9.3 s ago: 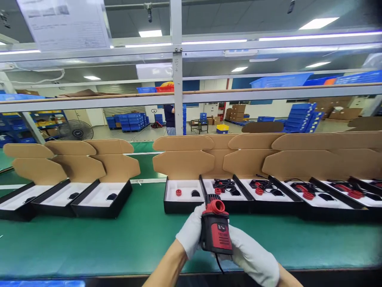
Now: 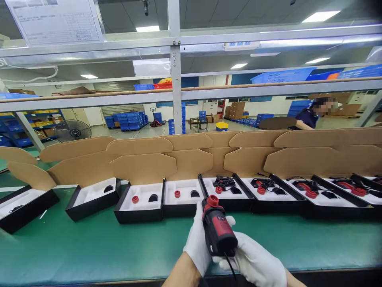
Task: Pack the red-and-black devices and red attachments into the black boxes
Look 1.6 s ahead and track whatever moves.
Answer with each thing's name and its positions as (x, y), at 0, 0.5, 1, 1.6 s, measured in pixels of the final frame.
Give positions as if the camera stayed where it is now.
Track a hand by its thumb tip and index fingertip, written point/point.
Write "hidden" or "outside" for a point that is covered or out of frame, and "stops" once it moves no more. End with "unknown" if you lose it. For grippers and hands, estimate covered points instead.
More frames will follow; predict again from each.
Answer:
red-and-black device with cord: (218, 227) (209, 185) (189, 185) (189, 184)
left hand: (197, 201)/(222, 215) (202, 237)/(223, 261) (195, 208)/(200, 214) (190, 178)/(189, 178)
right hand: (223, 231)/(214, 240) (213, 186)/(204, 182) (192, 180)/(191, 181) (197, 177)/(193, 180)

